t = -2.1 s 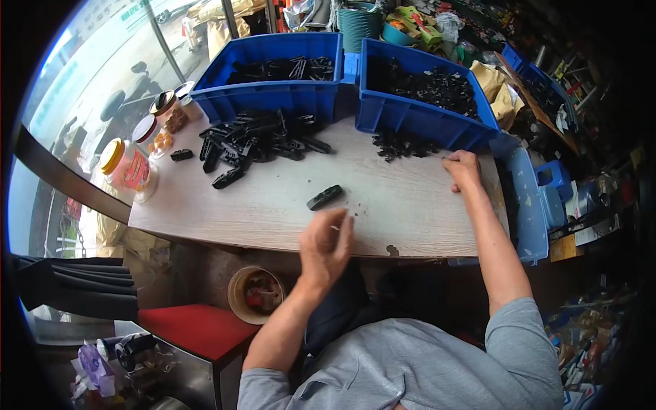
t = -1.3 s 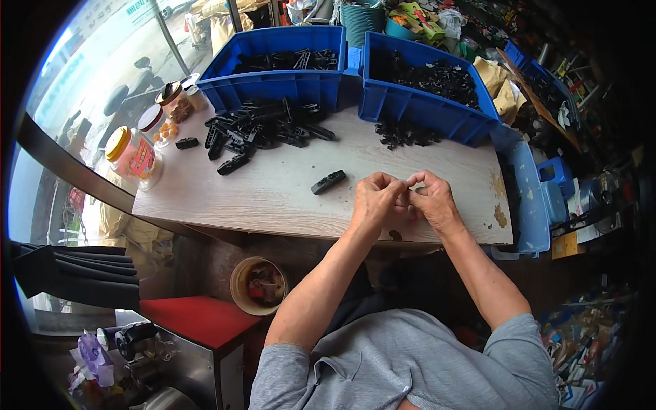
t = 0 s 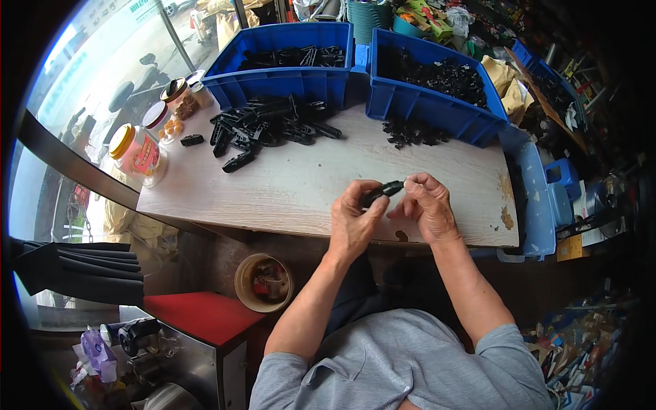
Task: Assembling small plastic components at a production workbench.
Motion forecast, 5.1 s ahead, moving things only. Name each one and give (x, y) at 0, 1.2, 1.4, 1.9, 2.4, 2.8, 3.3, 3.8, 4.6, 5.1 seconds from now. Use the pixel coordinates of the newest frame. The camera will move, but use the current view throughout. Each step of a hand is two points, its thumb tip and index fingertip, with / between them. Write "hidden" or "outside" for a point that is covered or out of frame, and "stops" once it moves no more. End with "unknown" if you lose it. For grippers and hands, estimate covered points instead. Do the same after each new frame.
black plastic housing: (381, 192) (388, 196) (395, 195) (489, 163) hidden hidden hidden hidden hidden hidden
black plastic housing: (238, 162) (238, 162) (238, 162) (244, 158) (322, 176) (337, 179) (335, 180) (335, 180) (335, 180) (342, 171)
small black clip: hidden hidden hidden hidden hidden hidden hidden (422, 179) (403, 192) (404, 187)
left hand: (385, 199)/(379, 188) (387, 189)/(389, 193) (393, 192)/(393, 195) (234, 154)/(231, 157) (317, 183)/(314, 176) (332, 186)/(330, 174) (313, 186)/(312, 184) (410, 178)/(405, 179) (379, 192)/(367, 180) (329, 172)/(324, 154)
right hand: (408, 185)/(407, 184) (396, 189)/(401, 204) (403, 186)/(410, 203) (499, 163)/(490, 175) (462, 149)/(462, 152) (443, 140)/(446, 141) (447, 149)/(451, 149) (425, 183)/(427, 183) (413, 193)/(413, 191) (414, 186)/(413, 186)

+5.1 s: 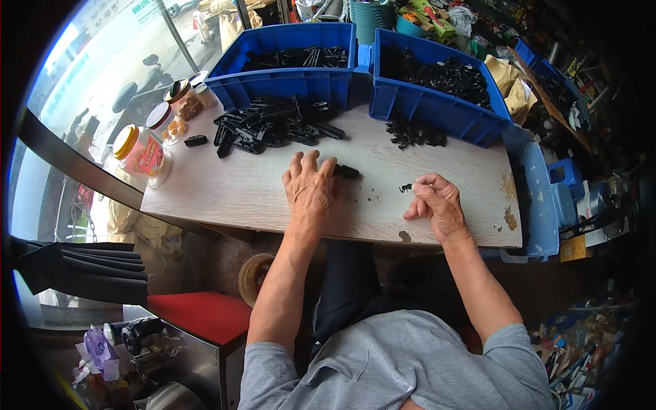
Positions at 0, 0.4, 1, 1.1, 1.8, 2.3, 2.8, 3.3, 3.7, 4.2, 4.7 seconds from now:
black plastic housing: (344, 172) (372, 187) (395, 194) (396, 193) (407, 196) (403, 196) (405, 189) (423, 187) (422, 186) (479, 170) hidden
black plastic housing: (196, 140) (196, 140) (196, 140) (196, 140) (196, 140) (189, 143) (189, 133) (197, 131) (228, 143) (283, 166) (346, 167)
left hand: (331, 173)/(326, 155) (373, 193)/(368, 185) (406, 198)/(402, 193) (405, 193)/(402, 192) (402, 193)/(402, 195) (203, 133)/(198, 132) (189, 151)/(188, 150) (199, 134)/(191, 130) (197, 132)/(195, 131) (273, 174)/(273, 166) (338, 170)/(333, 165)
right hand: (416, 186)/(415, 186) (421, 183)/(417, 184) (413, 189)/(412, 184) (414, 190)/(414, 185) (413, 189)/(419, 204) (420, 184)/(426, 203) (422, 182)/(426, 196) (438, 179)/(442, 197) (437, 180)/(440, 194) (490, 169)/(486, 184) (459, 151)/(459, 153)

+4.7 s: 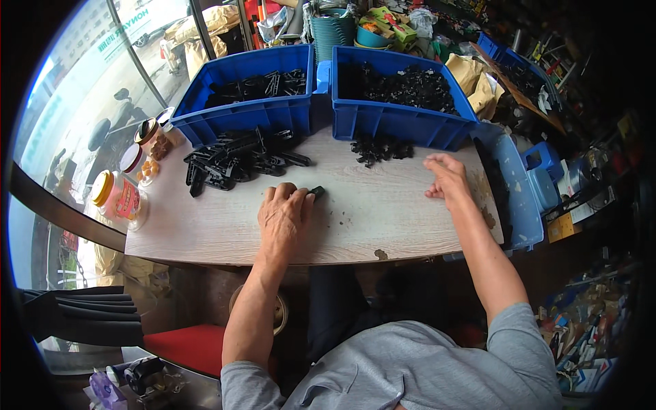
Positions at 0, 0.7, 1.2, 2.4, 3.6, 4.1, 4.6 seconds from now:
black plastic housing: (315, 194) (307, 200) (307, 200) (307, 200) (322, 203) (359, 219) (357, 218)
small black clip: hidden hidden hidden (384, 197) (377, 200) (370, 207) hidden
left hand: (308, 196)/(303, 192) (329, 240)/(328, 235) (332, 240)/(331, 232) (374, 195)/(378, 194) (320, 214)/(315, 197) (372, 219)/(367, 210) (371, 213)/(370, 212)
right hand: (428, 159)/(429, 161) (404, 161)/(407, 159) (401, 161)/(402, 157) (392, 190)/(389, 198) (387, 195)/(387, 196) (379, 203)/(378, 199) (377, 205)/(376, 201)

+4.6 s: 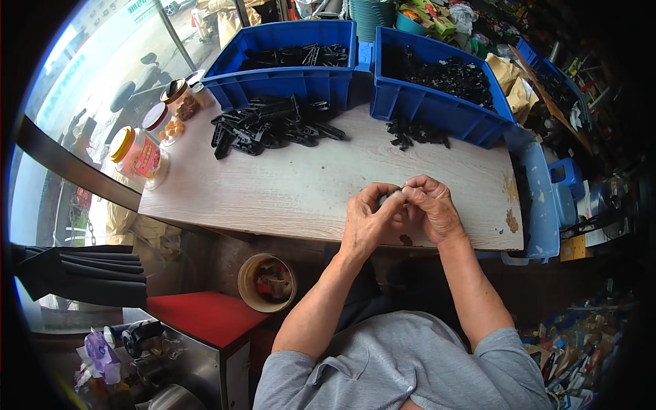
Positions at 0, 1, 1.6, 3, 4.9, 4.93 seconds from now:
black plastic housing: (387, 199) (417, 188) hidden hidden hidden hidden
black plastic housing: (301, 139) (301, 139) (301, 139) (301, 139) (366, 186) (370, 191)
left hand: (402, 197)/(399, 196) (335, 156)/(329, 137) (343, 181)/(352, 159) (394, 162)/(393, 171) (362, 196)/(354, 182) (368, 196)/(359, 184)
right hand: (408, 189)/(407, 185) (434, 180)/(432, 197) (460, 156)/(459, 164) (396, 176)/(400, 179) (405, 182)/(402, 180) (404, 183)/(402, 180)

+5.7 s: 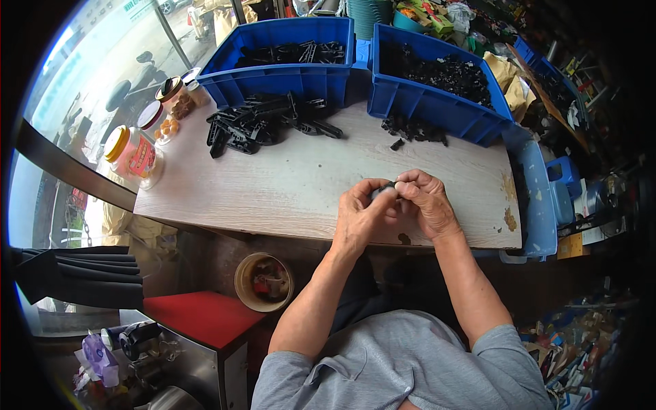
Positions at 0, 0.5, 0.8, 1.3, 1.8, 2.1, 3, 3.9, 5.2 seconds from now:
black plastic housing: (383, 191) (389, 197) (397, 190) (497, 164) hidden hidden hidden hidden hidden
black plastic housing: (329, 129) (329, 129) (329, 129) (343, 136) (355, 150) (347, 155) (347, 155) (357, 160) (396, 188)
small black clip: (397, 145) (397, 145) (397, 145) (397, 145) (397, 145) (395, 146) (391, 168) (398, 174) hidden
left hand: (395, 189)/(393, 190) (383, 187)/(385, 188) (381, 179)/(378, 171) (338, 144)/(341, 134) (353, 153)/(349, 139) (376, 196)/(373, 188) (388, 168)/(391, 170) (368, 179)/(359, 166) (394, 180)/(393, 182)
right hand: (401, 188)/(400, 182) (391, 185)/(397, 199) (405, 181)/(409, 197) (503, 160)/(494, 171) (418, 145)/(421, 153) (397, 138)/(403, 146) (401, 169)/(398, 171) (407, 167)/(407, 170) (402, 174)/(402, 175)

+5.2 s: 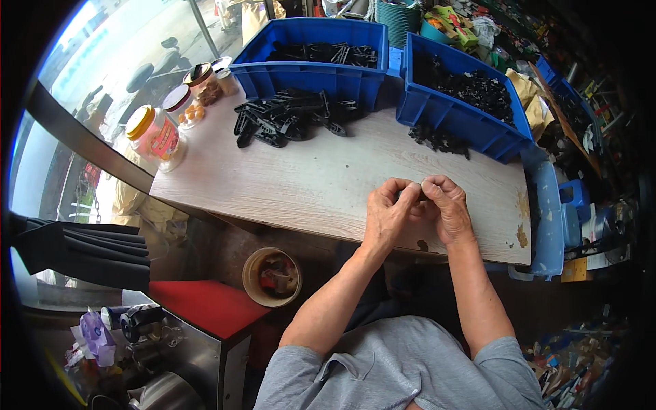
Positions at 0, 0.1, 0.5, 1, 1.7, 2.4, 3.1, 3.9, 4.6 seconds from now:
black plastic housing: (420, 195) (419, 192) (419, 202) (413, 195) (506, 175) hidden hidden hidden hidden
black plastic housing: (271, 138) (271, 138) (271, 138) (300, 149) (345, 168) (373, 174) (371, 175) (371, 175) (401, 189)
small black clip: hidden hidden hidden hidden hidden (465, 155) (465, 172) (438, 196) (428, 187)
left hand: (418, 187)/(416, 189) (414, 186)/(414, 189) (412, 190)/(412, 191) (296, 125)/(283, 118) (344, 172)/(338, 162) (368, 182)/(361, 169) (408, 201)/(406, 193) (436, 188)/(437, 192) (403, 194)/(398, 184)
right hand: (426, 182)/(425, 183) (426, 180)/(424, 185) (422, 186)/(427, 204) (430, 184)/(435, 203) (513, 178)/(502, 188) (467, 153)/(467, 154) (469, 172)/(469, 174) (444, 190)/(442, 190) (440, 186)/(436, 186)

